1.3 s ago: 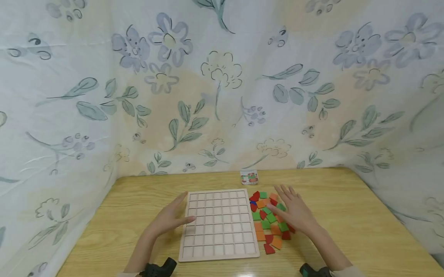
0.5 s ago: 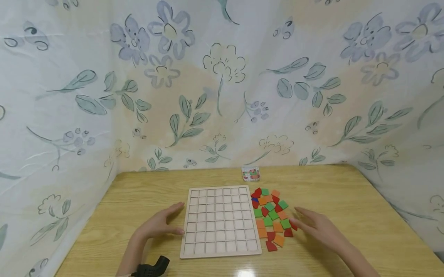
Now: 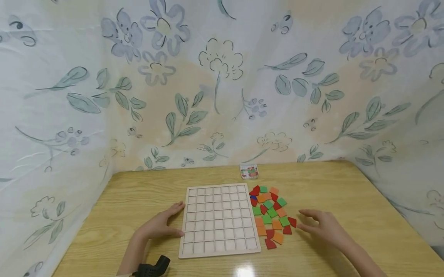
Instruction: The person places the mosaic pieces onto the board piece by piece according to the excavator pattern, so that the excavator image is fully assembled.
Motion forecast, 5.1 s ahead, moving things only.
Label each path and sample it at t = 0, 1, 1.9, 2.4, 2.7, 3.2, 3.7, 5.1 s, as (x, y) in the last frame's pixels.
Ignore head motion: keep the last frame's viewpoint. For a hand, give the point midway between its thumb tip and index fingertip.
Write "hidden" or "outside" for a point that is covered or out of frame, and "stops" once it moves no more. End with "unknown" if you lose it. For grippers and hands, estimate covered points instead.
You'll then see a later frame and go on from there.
red quarter-circle mosaic tile: (292, 222) (292, 221) (293, 223) (297, 222) (298, 218) (277, 206) (252, 199) (219, 196)
right hand: (299, 220) (296, 222) (294, 224) (298, 225) (300, 219) (280, 208) (251, 200) (218, 197)

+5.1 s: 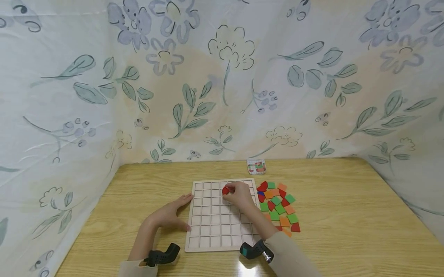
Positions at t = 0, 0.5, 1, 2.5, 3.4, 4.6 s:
right hand: (224, 192) (224, 192) (225, 193) (253, 188) (270, 199) (271, 207)

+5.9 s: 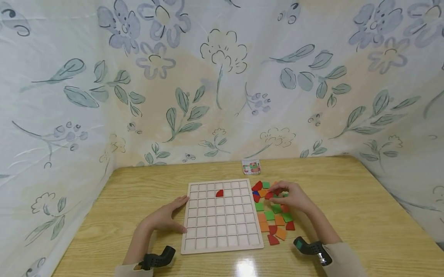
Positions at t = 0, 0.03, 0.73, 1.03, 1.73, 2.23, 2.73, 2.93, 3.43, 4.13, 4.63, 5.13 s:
red quarter-circle mosaic tile: (269, 195) (268, 195) (234, 197) (219, 198) (195, 204) (192, 207) (192, 208) (192, 205) stops
right hand: (271, 198) (270, 197) (235, 200) (219, 201) (196, 205) (193, 209) (192, 210) (192, 207) (192, 205) (194, 205) (205, 199) (233, 196)

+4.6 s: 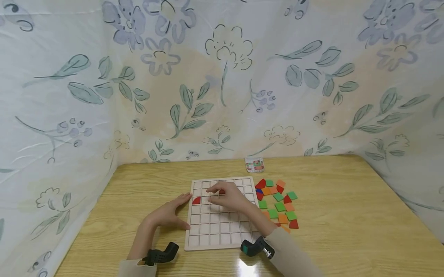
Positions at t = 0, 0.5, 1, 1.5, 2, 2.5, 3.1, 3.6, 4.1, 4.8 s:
green square mosaic tile: (292, 195) (292, 195) (292, 195) (292, 195) (293, 197) (293, 196) (293, 195) (294, 194) (284, 196) (238, 195)
right hand: (209, 197) (236, 194) (263, 193) (288, 195) (297, 198) (297, 197) (296, 196) (297, 196) (286, 196) (240, 197)

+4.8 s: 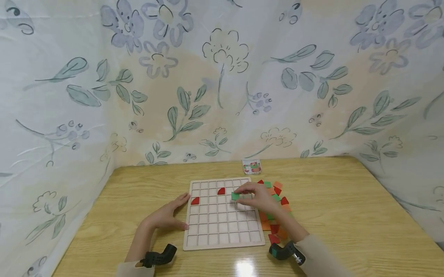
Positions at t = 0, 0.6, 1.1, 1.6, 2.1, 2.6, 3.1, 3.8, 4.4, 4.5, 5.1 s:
green square mosaic tile: (236, 197) (198, 205) (194, 209) stops
right hand: (237, 199) (199, 207) (194, 211) (195, 212) (193, 213) (196, 213) (234, 203) (275, 199) (278, 202) stops

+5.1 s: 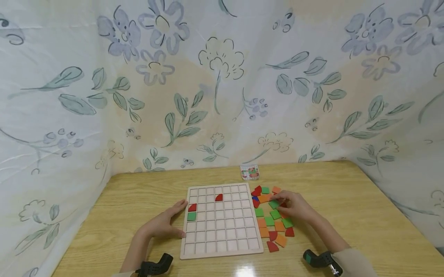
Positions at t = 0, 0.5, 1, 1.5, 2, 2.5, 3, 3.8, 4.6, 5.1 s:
green square mosaic tile: (274, 205) (275, 204) (275, 204) (276, 203) (281, 199) (260, 198) (227, 200) (200, 206) stops
right hand: (276, 206) (276, 205) (277, 206) (278, 204) (281, 200) (260, 201) (227, 202) (200, 208) (199, 210) (205, 208)

